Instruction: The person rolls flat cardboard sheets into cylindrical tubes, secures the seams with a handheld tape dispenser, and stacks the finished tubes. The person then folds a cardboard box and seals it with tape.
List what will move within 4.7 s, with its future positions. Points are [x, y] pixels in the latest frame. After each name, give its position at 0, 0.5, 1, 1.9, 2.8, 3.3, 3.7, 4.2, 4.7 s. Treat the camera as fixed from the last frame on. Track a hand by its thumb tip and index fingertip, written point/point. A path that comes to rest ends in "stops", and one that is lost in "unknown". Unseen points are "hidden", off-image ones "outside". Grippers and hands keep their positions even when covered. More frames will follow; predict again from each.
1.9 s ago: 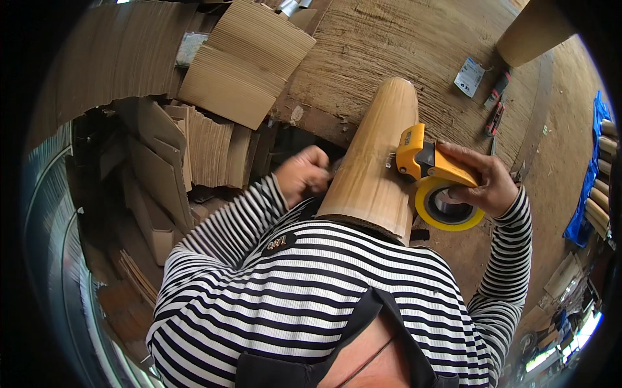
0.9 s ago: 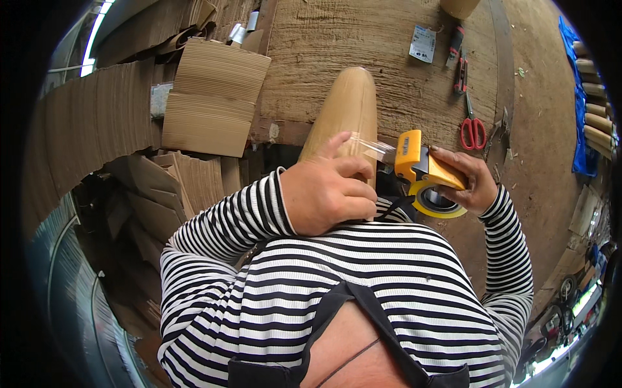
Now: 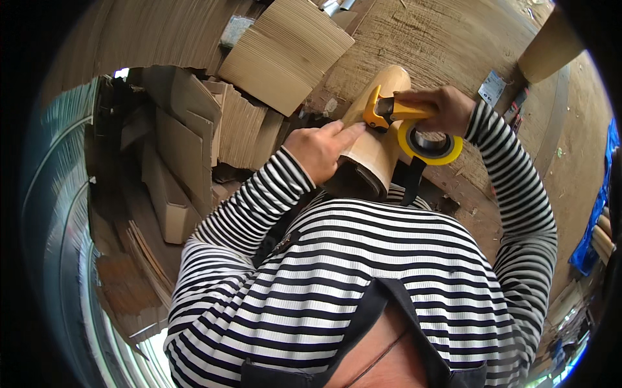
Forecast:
rolled cardboard tube: [374, 136] [347, 123] [343, 126] [344, 122] [322, 116] [315, 128] [316, 125] [292, 58] [335, 47]
yellow tape dispenser: [413, 123] [401, 122] [396, 118] [401, 137] [354, 99] [354, 126] [378, 129] [441, 154] [457, 174]
left hand: [335, 153]/[357, 126] [318, 150]/[313, 138] [328, 155]/[330, 150] [317, 155]/[308, 161] [299, 146]/[289, 129] [291, 174]/[300, 141] [289, 159]/[295, 129] [267, 58]/[265, 46] [291, 11]/[306, 0]
right hand: [421, 133]/[400, 100] [416, 127]/[400, 96] [418, 120]/[394, 90] [424, 147]/[409, 114] [374, 103]/[352, 78] [383, 133]/[353, 111] [392, 129]/[374, 120] [446, 172]/[459, 150] [458, 181]/[475, 169]

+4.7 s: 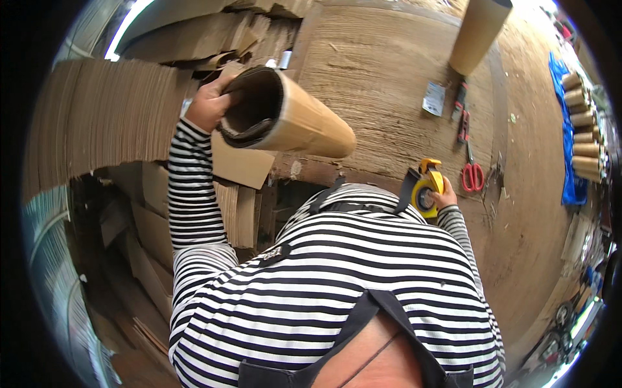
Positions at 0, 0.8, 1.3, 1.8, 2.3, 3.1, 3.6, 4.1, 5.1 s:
rolled cardboard tube: [290, 118] [316, 152] [317, 159] [330, 145] [364, 118] [356, 128] [331, 122] [339, 113] [339, 113]
rolled cardboard tube: [479, 34] [479, 34] [479, 34] [468, 22] [415, 42] [398, 57] [394, 86] [504, 179] hidden
yellow tape dispenser: [428, 188] [438, 177] [442, 177] [442, 177] [442, 177] [442, 177] [442, 177] [442, 177] hidden
left hand: [242, 93]/[253, 78] [322, 91]/[320, 87] [305, 107]/[313, 99] [317, 93]/[324, 82] [357, 77]/[355, 63] [362, 71]/[365, 62] [331, 79]/[355, 62] [497, 213]/[516, 195] [561, 237]/[563, 231]
right hand: [430, 193]/[442, 176] [433, 155]/[435, 143] [448, 61]/[451, 47] [469, 7]/[475, 11] [434, 39]/[441, 39] [408, 112]/[416, 89] [430, 245]/[435, 240] [458, 289]/[461, 286] [516, 293]/[514, 292]

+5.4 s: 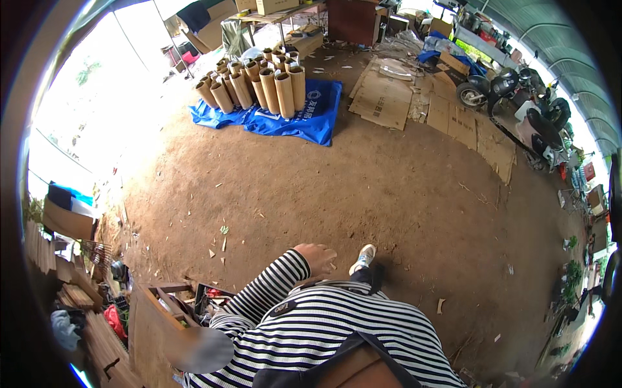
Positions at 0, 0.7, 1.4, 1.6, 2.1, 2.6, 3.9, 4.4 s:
printed cardboard box: [277, 6] [277, 6] [277, 6] [277, 6] [277, 6] [277, 6] [259, 11] [305, 57]
left hand: [328, 272]/[329, 255] [327, 138]/[320, 134] [318, 120]/[310, 125] [321, 127]/[314, 135] [318, 77]/[314, 81] [329, 85]/[328, 91] [339, 59]/[336, 64] [345, 48]/[340, 55]
right hand: [397, 327]/[399, 327] [406, 146]/[405, 144] [398, 105]/[400, 106] [377, 70]/[377, 71] [360, 44]/[359, 45] [308, 20]/[305, 21] outside [296, 17]/[294, 20]

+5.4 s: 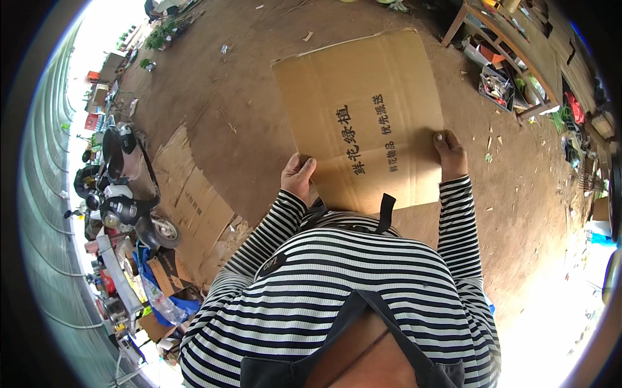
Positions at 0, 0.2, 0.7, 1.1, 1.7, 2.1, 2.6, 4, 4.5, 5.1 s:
yellow tape dispenser: hidden [486, 1] [486, 1] [486, 1] [486, 1] [486, 1] [486, 1] [484, 7] [515, 72] [548, 105]
printed cardboard box: [360, 124] [364, 86] [399, 29] [408, 13] outside outside outside outside outside [525, 48]
left hand: [312, 160]/[314, 151] [313, 111]/[316, 105] [293, 6]/[293, 9] outside outside outside outside outside unknown
right hand: [435, 136]/[432, 133] [425, 96]/[432, 90] [404, 35]/[403, 29] [405, 14]/[400, 14] outside outside outside [484, 8]/[485, 15] [512, 69]/[512, 77] [547, 103]/[546, 110]

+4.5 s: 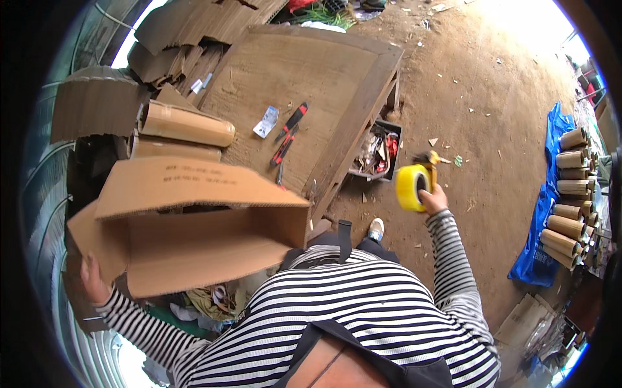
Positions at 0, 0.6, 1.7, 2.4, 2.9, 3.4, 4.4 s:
yellow tape dispenser: [417, 181] [462, 124] [350, 32] [343, 32] stops
printed cardboard box: [194, 225] [320, 119] [328, 104] [317, 102] [322, 104] [315, 98] [310, 95]
left hand: [89, 254]/[93, 245] [241, 175]/[244, 173] [273, 171]/[265, 186] [300, 160]/[287, 146] [313, 183]/[302, 160] [296, 155]/[278, 162] [297, 135]/[272, 141]
right hand: [417, 191]/[421, 185] [462, 129]/[464, 128] [361, 36]/[348, 45] [345, 59]/[334, 54] [353, 48]/[340, 49] [352, 51]/[341, 54] [346, 60]/[336, 58]

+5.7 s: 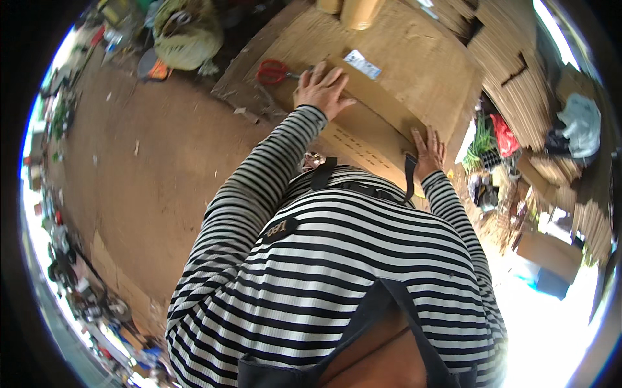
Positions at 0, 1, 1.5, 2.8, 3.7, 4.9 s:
yellow tape dispenser: [469, 168] [469, 168] [469, 168] [469, 168] [469, 168] [455, 154]
printed cardboard box: [374, 121] [381, 136] [401, 142] [383, 156] [406, 151] [416, 139]
left hand: [351, 101]/[344, 76] [314, 122]/[333, 90] [357, 184]/[359, 134] [427, 112]/[440, 96] [435, 122]/[439, 103] [412, 203]/[411, 205]
right hand: [406, 156]/[415, 130] [418, 156]/[444, 150] [434, 102]/[447, 97] [442, 107]/[443, 103] [446, 172]/[461, 171] [455, 174]/[473, 145]

